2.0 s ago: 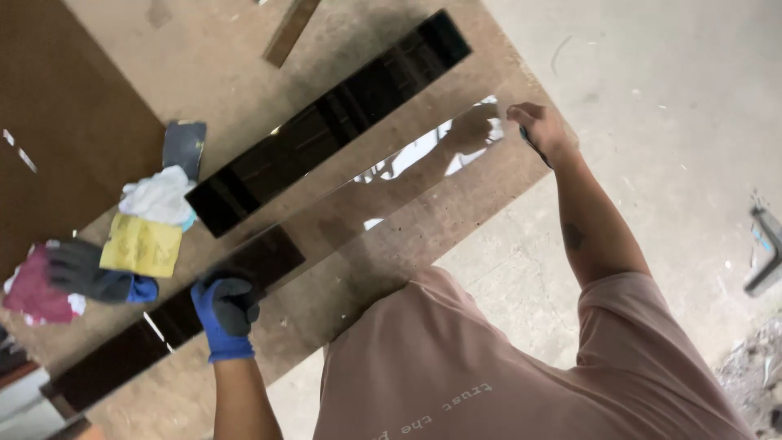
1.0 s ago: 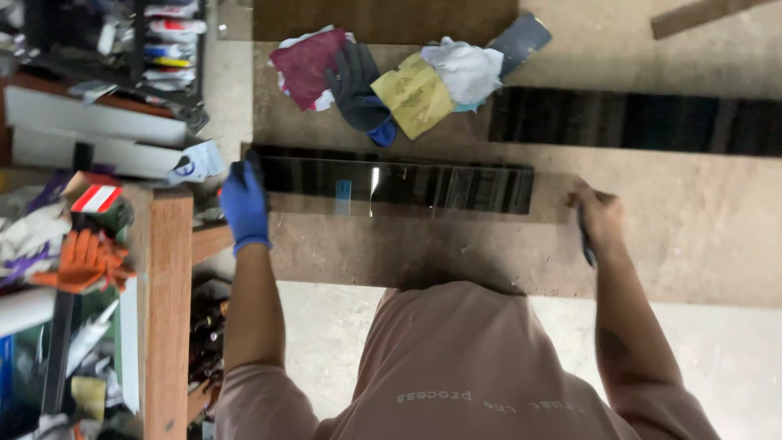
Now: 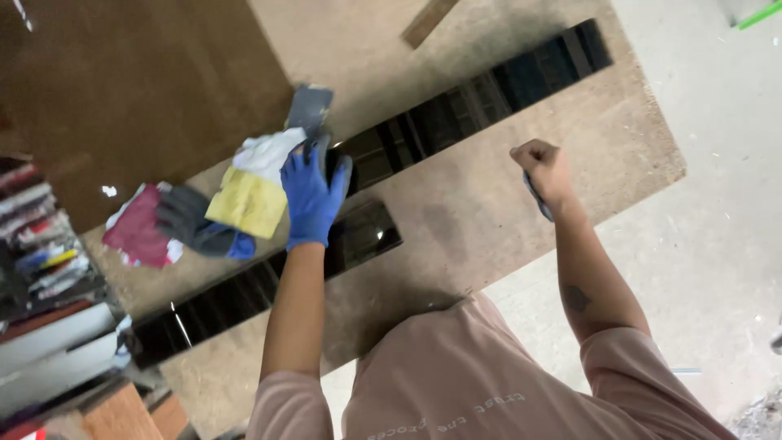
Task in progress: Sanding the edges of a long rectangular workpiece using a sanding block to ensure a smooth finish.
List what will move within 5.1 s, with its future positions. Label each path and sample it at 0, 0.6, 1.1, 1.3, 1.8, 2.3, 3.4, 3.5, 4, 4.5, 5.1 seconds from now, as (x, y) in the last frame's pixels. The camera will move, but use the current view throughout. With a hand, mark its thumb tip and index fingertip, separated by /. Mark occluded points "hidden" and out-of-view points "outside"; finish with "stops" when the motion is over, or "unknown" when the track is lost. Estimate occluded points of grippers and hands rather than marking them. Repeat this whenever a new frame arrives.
long tinted glass strip: (464, 112) (470, 107) (463, 103) (466, 100) (511, 132) (499, 201) (488, 220) (488, 223) (495, 262) (470, 292) (478, 252)
folded blue-gray sandpaper pad: (538, 196) (631, 69) (623, 65) (616, 72) (663, 118) (651, 202) (560, 321) (540, 330) (544, 285) (509, 240) (381, 272)
left hand: (346, 164)/(323, 141) (340, 138)/(331, 130) (338, 132)/(327, 126) (338, 125)/(327, 115) (402, 101)/(380, 127) (326, 197)/(346, 190) (383, 292)/(372, 269) (383, 300)/(369, 261) (385, 323)/(396, 296) (368, 334)/(404, 310) (389, 304)/(388, 281)
right hand: (513, 149)/(512, 150) (595, 48)/(601, 44) (590, 39)/(597, 42) (591, 34)/(597, 43) (638, 83)/(638, 94) (634, 169)/(631, 175) (585, 310)/(567, 289) (556, 331)/(545, 304) (540, 279)/(550, 281) (511, 250)/(505, 220) (394, 288)/(376, 268)

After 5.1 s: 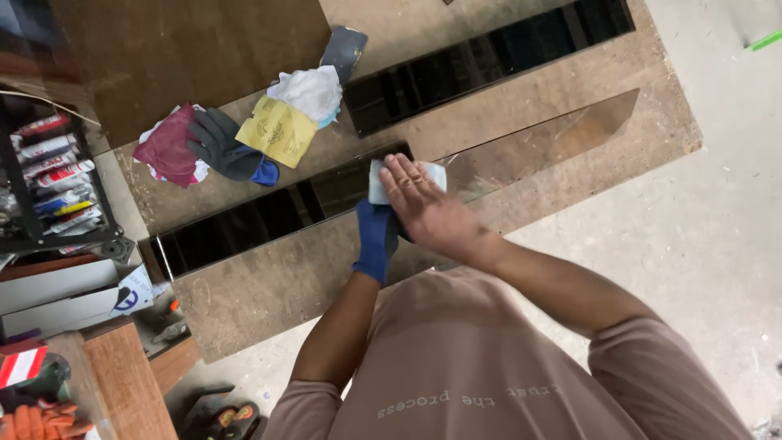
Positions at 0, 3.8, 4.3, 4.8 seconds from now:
long tinted glass strip: (503, 159) hidden (494, 176) (506, 180)
folded blue-gray sandpaper pad: (406, 181) (678, 118) (612, 123) (524, 192)
right hand: (416, 199)/(401, 175) (660, 127)/(668, 100) (610, 140)/(608, 110) (524, 219)/(510, 183)

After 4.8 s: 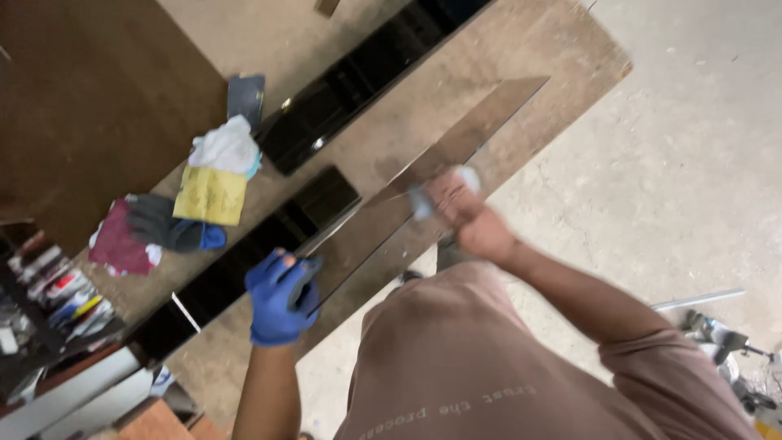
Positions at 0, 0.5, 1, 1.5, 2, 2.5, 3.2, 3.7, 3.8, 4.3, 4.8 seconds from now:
long tinted glass strip: (415, 189) (392, 186) (380, 195) (395, 181) (402, 172) (412, 169) (399, 186) (417, 172) (412, 171) (408, 189) (395, 218)
folded blue-gray sandpaper pad: (442, 193) (325, 264) (309, 277) (305, 250) (332, 240) (334, 254) (545, 69) (560, 126) (509, 181) (430, 240) (409, 236)
left hand: (311, 283)/(308, 271) (278, 251)/(283, 253) (290, 250)/(286, 252) (313, 250)/(307, 251) (314, 238)/(312, 254) (313, 251)/(315, 256) (285, 265)/(275, 279) (326, 289)/(338, 286) (327, 301)/(336, 294) (345, 308)/(353, 308) (342, 324)/(310, 296)
right hand: (450, 219)/(427, 189) (334, 283)/(309, 264) (312, 298)/(291, 281) (332, 262)/(287, 252) (328, 272)/(295, 254) (339, 272)/(307, 256) (543, 82)/(532, 60) (592, 133)/(564, 130) (522, 171)/(494, 181) (433, 226)/(415, 231) (416, 224)/(413, 225)

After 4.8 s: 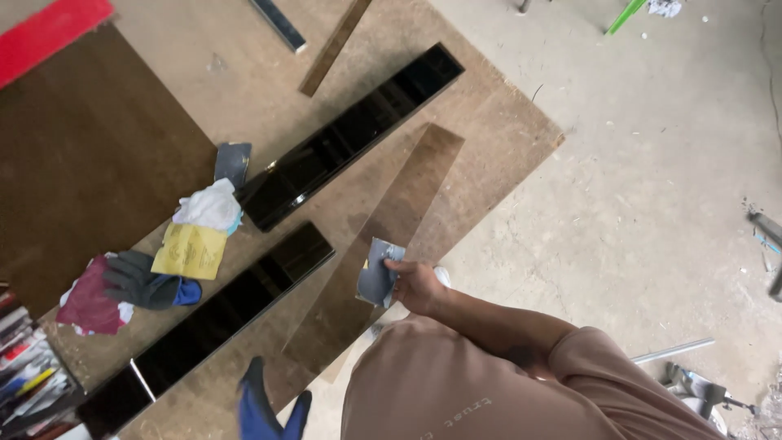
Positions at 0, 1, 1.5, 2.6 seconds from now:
long tinted glass strip: (367, 257) (404, 209) (384, 214) (397, 196)
folded blue-gray sandpaper pad: (380, 273) (495, 211) (357, 191) (332, 222)
left hand: (316, 362)/(285, 333) (323, 302)/(339, 304) (326, 271)/(336, 274) (329, 271)/(328, 255)
right hand: (385, 261)/(384, 262) (492, 226)/(498, 195) (379, 205)/(353, 197) (335, 253)/(306, 235)

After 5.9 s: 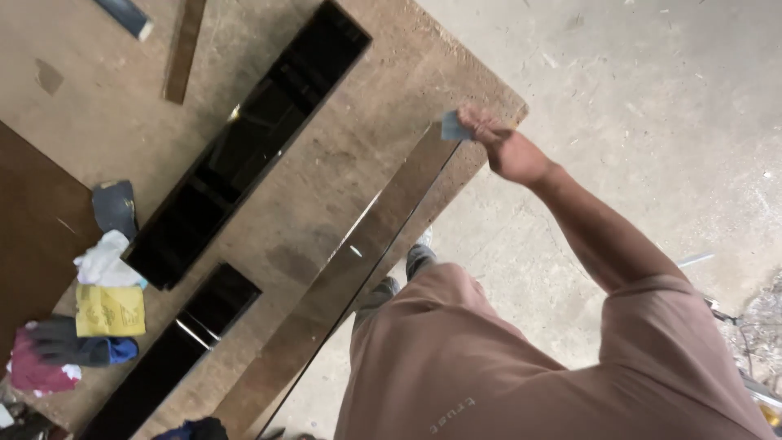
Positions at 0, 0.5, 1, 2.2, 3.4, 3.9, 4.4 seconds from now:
long tinted glass strip: hidden hidden (341, 295) (246, 397) (263, 320) (312, 288) (321, 271)
folded blue-gray sandpaper pad: (464, 125) (477, 136) (376, 283) outside outside (333, 287) (461, 128)
right hand: (492, 140)/(455, 117) (496, 129)/(479, 99) (398, 286)/(373, 262) outside (230, 403)/(173, 400) (363, 259)/(332, 247) (452, 133)/(431, 126)

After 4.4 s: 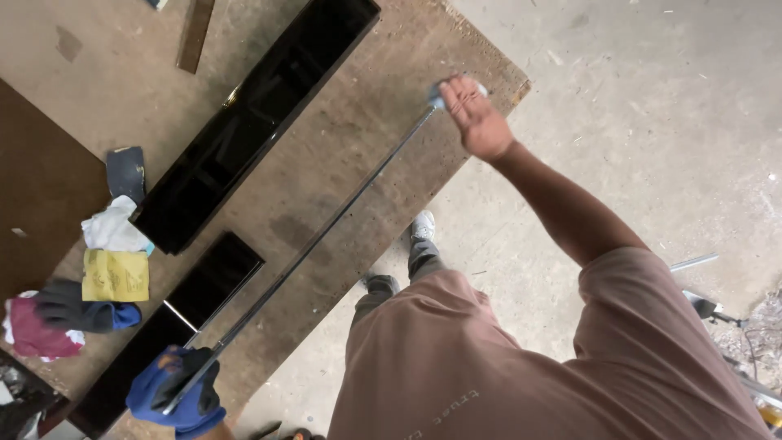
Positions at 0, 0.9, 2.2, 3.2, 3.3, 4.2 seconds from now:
long tinted glass strip: (318, 242) (322, 229) (155, 348) (163, 317) stops
folded blue-gray sandpaper pad: (456, 93) (442, 81) (458, 83) stops
left hand: (180, 345)/(186, 382) (222, 348)/(206, 349) (104, 414)/(61, 413) (147, 360)/(109, 336) (145, 311)/(110, 289) (242, 132)/(214, 116)
right hand: (449, 103)/(429, 97) (424, 98)/(427, 95) (223, 309)/(192, 275) (138, 381)/(87, 363) outside/(35, 419) (277, 165)/(268, 156)

